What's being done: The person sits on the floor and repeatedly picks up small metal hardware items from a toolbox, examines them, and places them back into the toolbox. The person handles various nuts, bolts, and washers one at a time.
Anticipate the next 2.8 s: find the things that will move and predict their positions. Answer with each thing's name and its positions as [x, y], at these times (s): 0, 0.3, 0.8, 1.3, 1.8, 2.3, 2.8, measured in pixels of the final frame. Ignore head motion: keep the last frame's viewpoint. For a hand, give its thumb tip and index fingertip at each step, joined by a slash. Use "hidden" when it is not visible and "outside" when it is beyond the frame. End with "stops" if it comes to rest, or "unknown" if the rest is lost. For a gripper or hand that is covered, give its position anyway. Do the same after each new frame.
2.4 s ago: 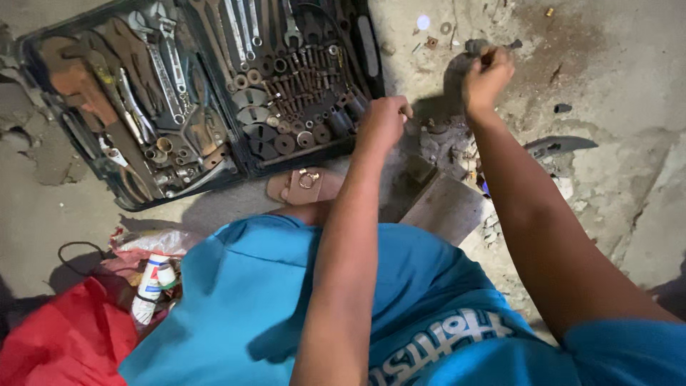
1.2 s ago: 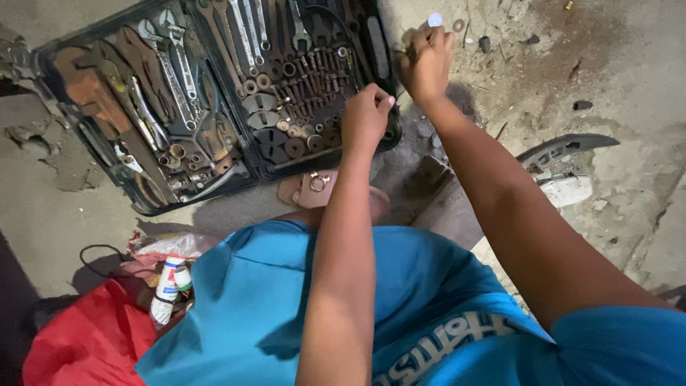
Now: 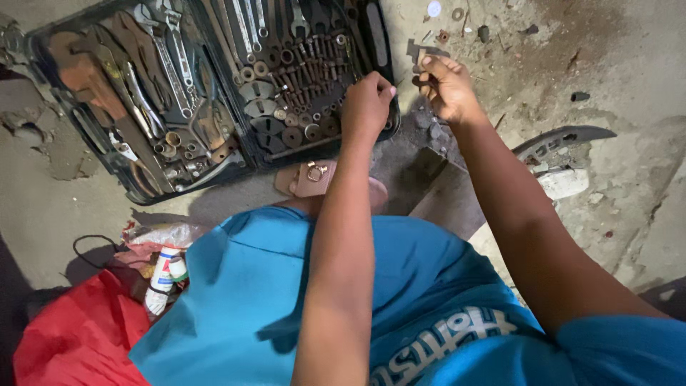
curved dark guard piece: [560, 138] [560, 138] [560, 138] [560, 138] [577, 143] hidden hidden
small rusty metal piece: [426, 58] [436, 91] [512, 114] hidden hidden hidden hidden
brown rectangular plate: hidden hidden [509, 173] [509, 173] [505, 166] [517, 144] [530, 121]
left hand: [394, 88]/[386, 89] [394, 93]/[386, 94] [402, 103]/[395, 101] [401, 107]/[396, 103] [403, 112]/[398, 107] stops
right hand: [426, 61]/[426, 64] [442, 98]/[442, 99] [511, 111]/[506, 110] [532, 164]/[528, 163] [524, 146]/[532, 154] unknown

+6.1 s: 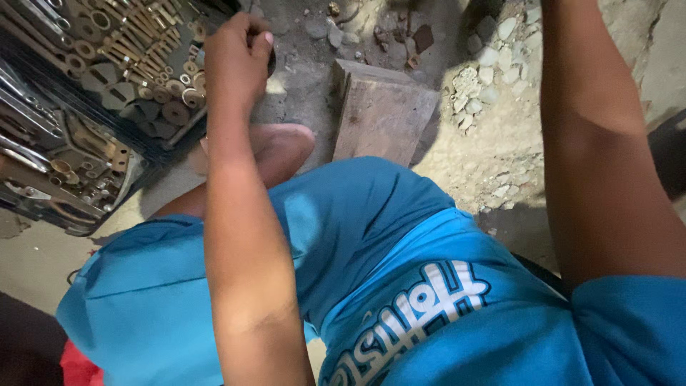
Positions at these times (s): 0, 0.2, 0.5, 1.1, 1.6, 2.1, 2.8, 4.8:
small metal nut: hidden hidden hidden hidden [421, 32] [339, 36] outside [242, 4]
left hand: [268, 36]/[264, 29] [269, 38]/[265, 30] [267, 37]/[264, 30] [275, 38]/[270, 31] [319, 49]/[317, 35] [330, 36]/[331, 25] outside [233, 4]/[242, 4]

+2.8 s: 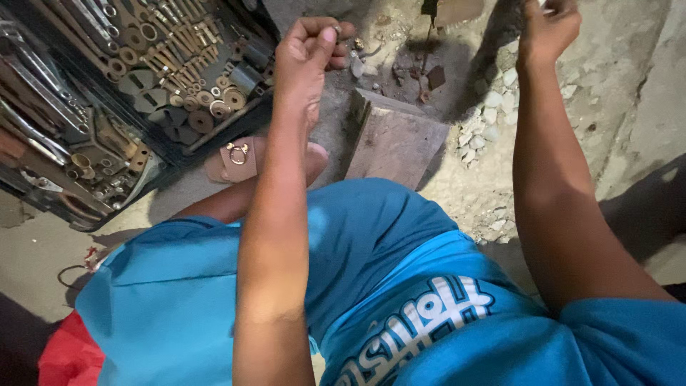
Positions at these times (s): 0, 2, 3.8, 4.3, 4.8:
small metal nut: [337, 30] [295, 33] hidden hidden hidden
left hand: [333, 30]/[336, 26] [287, 32]/[294, 33] [261, 32]/[281, 28] stops
right hand: outside/[543, 0] outside unknown

